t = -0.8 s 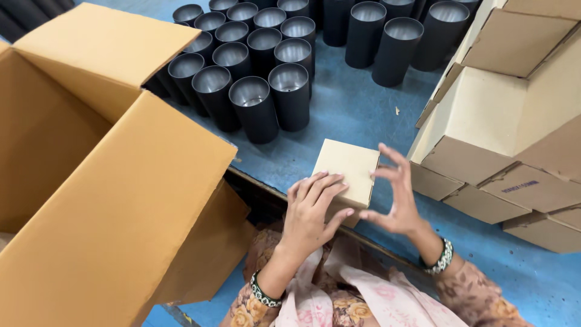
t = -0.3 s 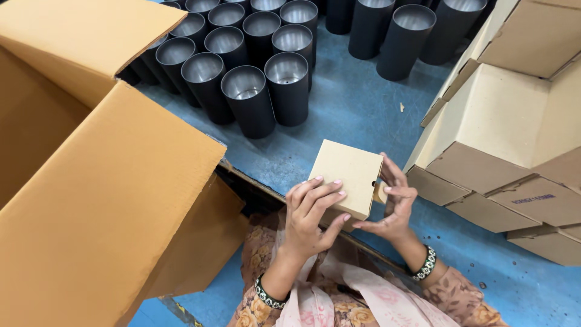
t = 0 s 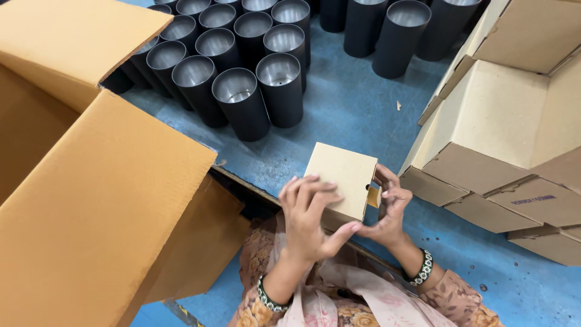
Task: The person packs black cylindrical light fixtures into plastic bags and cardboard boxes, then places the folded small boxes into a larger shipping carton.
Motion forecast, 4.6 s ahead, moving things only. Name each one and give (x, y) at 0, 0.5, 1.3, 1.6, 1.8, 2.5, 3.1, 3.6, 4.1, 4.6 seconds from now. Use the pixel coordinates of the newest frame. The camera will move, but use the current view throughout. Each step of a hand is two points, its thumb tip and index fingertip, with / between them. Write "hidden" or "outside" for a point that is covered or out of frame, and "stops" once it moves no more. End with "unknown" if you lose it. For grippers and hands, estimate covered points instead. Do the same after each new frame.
small cardboard box with tuck lid: (340, 183) (346, 176) (334, 181) (336, 183) (342, 183) (358, 199) (351, 204) (358, 201) (349, 202) (354, 199)
left hand: (358, 224)/(339, 196) (357, 196)/(349, 165) (346, 223)/(343, 216) (343, 217)/(341, 205) (344, 212)/(346, 170) (383, 136)/(377, 115) (362, 180)/(359, 164) (365, 228)/(351, 200) (301, 214)/(290, 203) (302, 216)/(294, 202)
right hand: (350, 223)/(386, 192) (343, 220)/(380, 201) (356, 214)/(365, 169) (348, 219)/(361, 161) (348, 218)/(364, 158) (367, 239)/(413, 183) (369, 248)/(359, 200) (369, 243)/(360, 191) (367, 253)/(366, 194) (368, 243)/(389, 202)

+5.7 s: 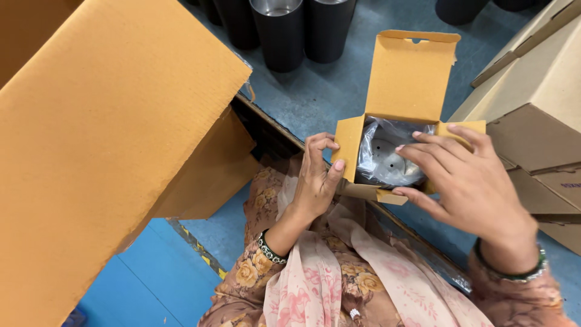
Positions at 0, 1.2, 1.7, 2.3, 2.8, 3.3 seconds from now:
left hand: (341, 161)/(333, 146) (341, 164)/(332, 147) (341, 166)/(332, 149) (339, 166)/(332, 151) (339, 168)/(331, 151) (346, 161)/(332, 134)
right hand: (399, 188)/(405, 150) (396, 185)/(407, 182) stops

